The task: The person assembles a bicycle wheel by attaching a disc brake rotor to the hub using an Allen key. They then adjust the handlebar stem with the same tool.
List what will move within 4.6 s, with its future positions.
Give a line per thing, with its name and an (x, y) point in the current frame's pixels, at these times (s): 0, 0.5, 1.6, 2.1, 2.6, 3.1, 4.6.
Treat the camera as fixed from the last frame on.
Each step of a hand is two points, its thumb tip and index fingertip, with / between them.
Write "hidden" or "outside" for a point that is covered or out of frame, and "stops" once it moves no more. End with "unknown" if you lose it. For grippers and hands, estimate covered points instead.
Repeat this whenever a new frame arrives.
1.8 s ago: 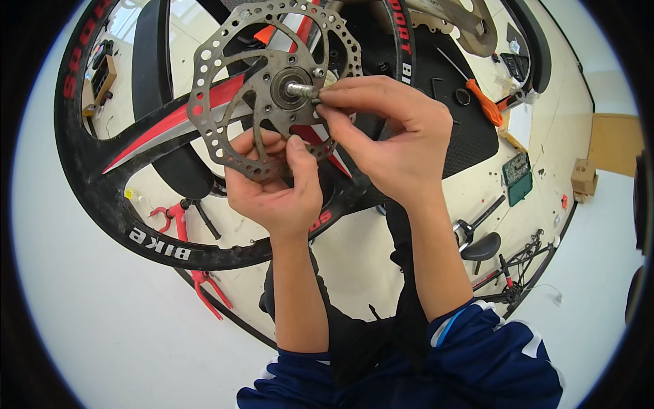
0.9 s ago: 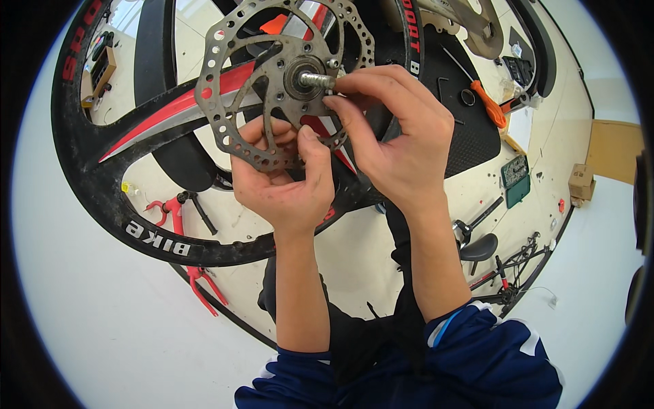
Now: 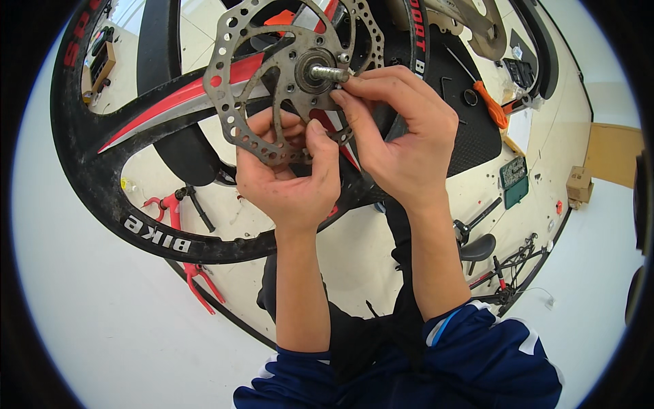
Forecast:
perforated steel disc brake rotor: (304, 72) (302, 72) (297, 72) (304, 74) (305, 70) (304, 72) (266, 86)
small silver rotor bolt: hidden hidden (429, 130) (319, 104) (320, 104) (316, 104) (312, 106)
left hand: (318, 124)/(288, 113) (317, 124)/(287, 113) (304, 127)/(279, 113) (304, 120)/(292, 101) (308, 119)/(290, 100) (304, 123)/(286, 103) (256, 133)/(258, 125)
right hand: (344, 94)/(349, 85) (337, 99)/(352, 92) (428, 134)/(430, 127) (331, 119)/(330, 100) (335, 115)/(334, 99) (330, 117)/(331, 103) (299, 138)/(308, 125)

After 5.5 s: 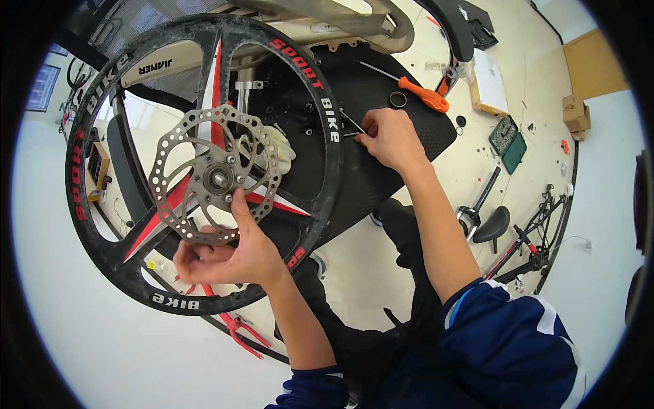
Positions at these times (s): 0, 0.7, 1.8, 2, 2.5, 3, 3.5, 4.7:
black L-shaped Allen key: (353, 124) (356, 135) (375, 128) stops
left hand: (235, 191)/(184, 236) (235, 190)/(217, 200) (225, 194)/(211, 199) (218, 202)/(207, 200) (220, 196)/(193, 202) (222, 198)/(193, 203) (218, 202)/(205, 200) (219, 198)/(207, 197)
right hand: (364, 135)/(368, 127) (375, 142)/(373, 135) (398, 91)/(396, 84) (400, 84)/(394, 73) (336, 115)/(332, 110) (345, 126)/(337, 117) (349, 125)/(337, 118) (371, 118)/(364, 106)

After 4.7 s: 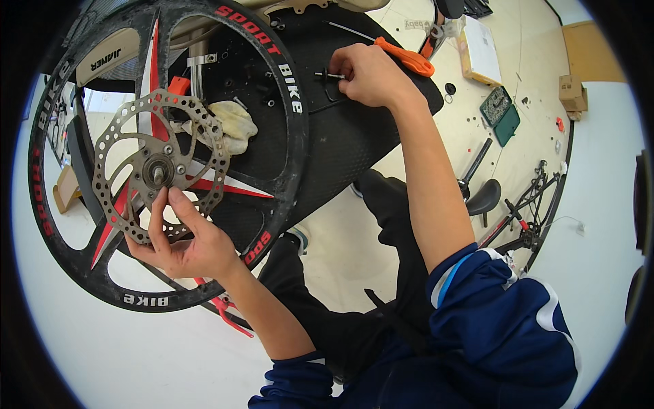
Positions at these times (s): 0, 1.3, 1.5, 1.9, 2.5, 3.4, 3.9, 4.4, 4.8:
black and red three-spoke bicycle wheel: (161, 164) (159, 174) (158, 173) (159, 163) (159, 163) (146, 164) (163, 163) (158, 166) (178, 141)
perforated steel disc brake rotor: (159, 169) (172, 162) (170, 163) (168, 167) (165, 169) (151, 170) (166, 164) (176, 149) (168, 113)
small silver rotor bolt: (337, 76) (154, 138) (155, 142) (153, 155) (145, 156) (147, 153) (148, 151) hidden hidden
left hand: (171, 189)/(159, 189) (199, 184)/(179, 183) (193, 187)/(176, 186) (190, 189)/(171, 188) (185, 190)/(168, 189) (173, 192)/(160, 188) (182, 192)/(168, 185) (206, 178)/(179, 173) (218, 181)/(192, 182)
right hand: (345, 82)/(338, 69) (171, 136)/(157, 134) (177, 138)/(160, 140) (176, 155)/(160, 151) (165, 162)/(154, 152) (153, 163)/(151, 158) (165, 153)/(153, 145) (181, 113)/(165, 112) (194, 62)/(188, 60)

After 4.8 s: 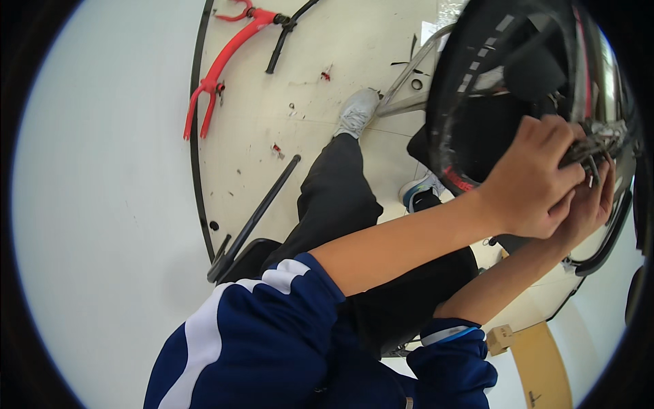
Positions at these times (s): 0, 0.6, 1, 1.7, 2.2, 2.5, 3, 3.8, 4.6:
black and red three-spoke bicycle wheel: (557, 112) (563, 124) (551, 117) (547, 123) (563, 114) (563, 116) (562, 118) (564, 117) (560, 112)
perforated steel disc brake rotor: (593, 145) (599, 156) (591, 150) (588, 151) (571, 141) (567, 136) (565, 137) (566, 136) (564, 129)
small silver rotor bolt: hidden hidden hidden hidden (587, 146) (583, 139) (582, 138) (584, 142) (579, 132)
left hand: (564, 197)/(572, 180) (560, 199)/(562, 184) (559, 196)/(558, 182) (556, 196)/(559, 182) (547, 184)/(561, 176) (544, 178)/(557, 174) (542, 177)/(556, 173) (544, 178)/(556, 175) (537, 176)/(553, 163)
right hand: (603, 167)/(601, 152) (605, 180)/(607, 160) (603, 170)/(608, 161) (602, 171)/(608, 160) (591, 169)/(601, 160) (588, 159)/(600, 154) (586, 158)/(597, 152) (588, 155)/(597, 157) (524, 212)/(527, 209)

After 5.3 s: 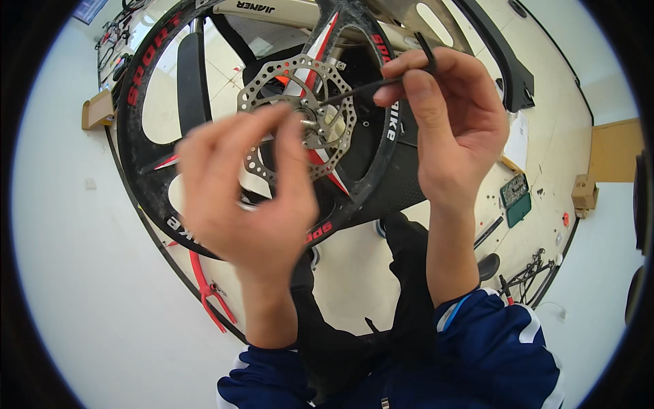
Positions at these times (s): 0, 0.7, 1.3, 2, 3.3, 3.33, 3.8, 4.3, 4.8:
black and red three-spoke bicycle wheel: (281, 125) (268, 123) (267, 123) (268, 126) (278, 128) stops
black L-shaped Allen key: (378, 84) (338, 85) (342, 88) (347, 95) (374, 92) (372, 93) stops
left hand: (287, 133)/(279, 114) (295, 117)/(298, 99) (297, 113)/(301, 92) (310, 107)/(310, 90) (241, 112)/(247, 92) (239, 113)/(245, 92) (235, 116)/(239, 97) (239, 112)/(242, 94) (277, 122)/(289, 106)
right hand: (417, 83)/(415, 53) (363, 77)/(366, 56) (346, 93)/(357, 66) (326, 107)/(330, 80) (372, 99)/(374, 97) (367, 101)/(371, 98) (345, 118)/(344, 114) (349, 112)/(352, 105) (328, 119)/(333, 110)

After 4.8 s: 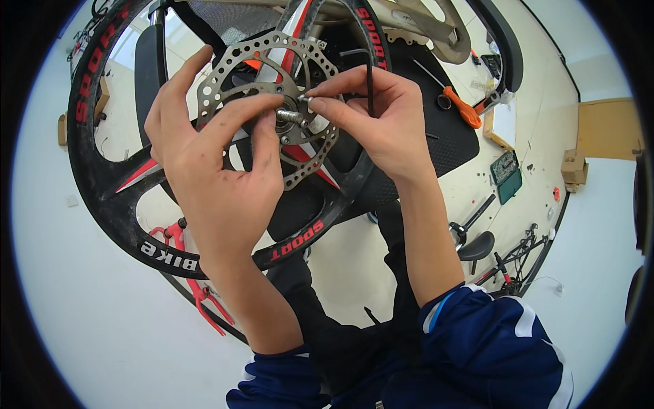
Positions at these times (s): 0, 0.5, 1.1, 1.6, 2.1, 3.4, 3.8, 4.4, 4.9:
small silver rotor bolt: (305, 100) (287, 89) (278, 90) (285, 88) (286, 95) hidden hidden hidden hidden
black L-shaped Allen key: (369, 78) (346, 69) (317, 81) (328, 57) (352, 68) (362, 89) (358, 105) (355, 92) (349, 89)
left hand: (258, 113)/(271, 93) (264, 107)/(276, 83) (264, 104)/(269, 83) (269, 99)/(268, 80) (269, 99)/(270, 81) (273, 101)/(279, 82) (270, 106)/(280, 83) (272, 102)/(275, 81) (268, 103)/(273, 80)
right hand: (319, 105)/(324, 95) (295, 97)/(297, 87) (292, 97)/(303, 88) (323, 78)/(308, 82) (345, 53)/(319, 69) (301, 93)/(306, 72) (298, 103)/(310, 81) (314, 99)/(315, 74) (315, 97)/(318, 74)

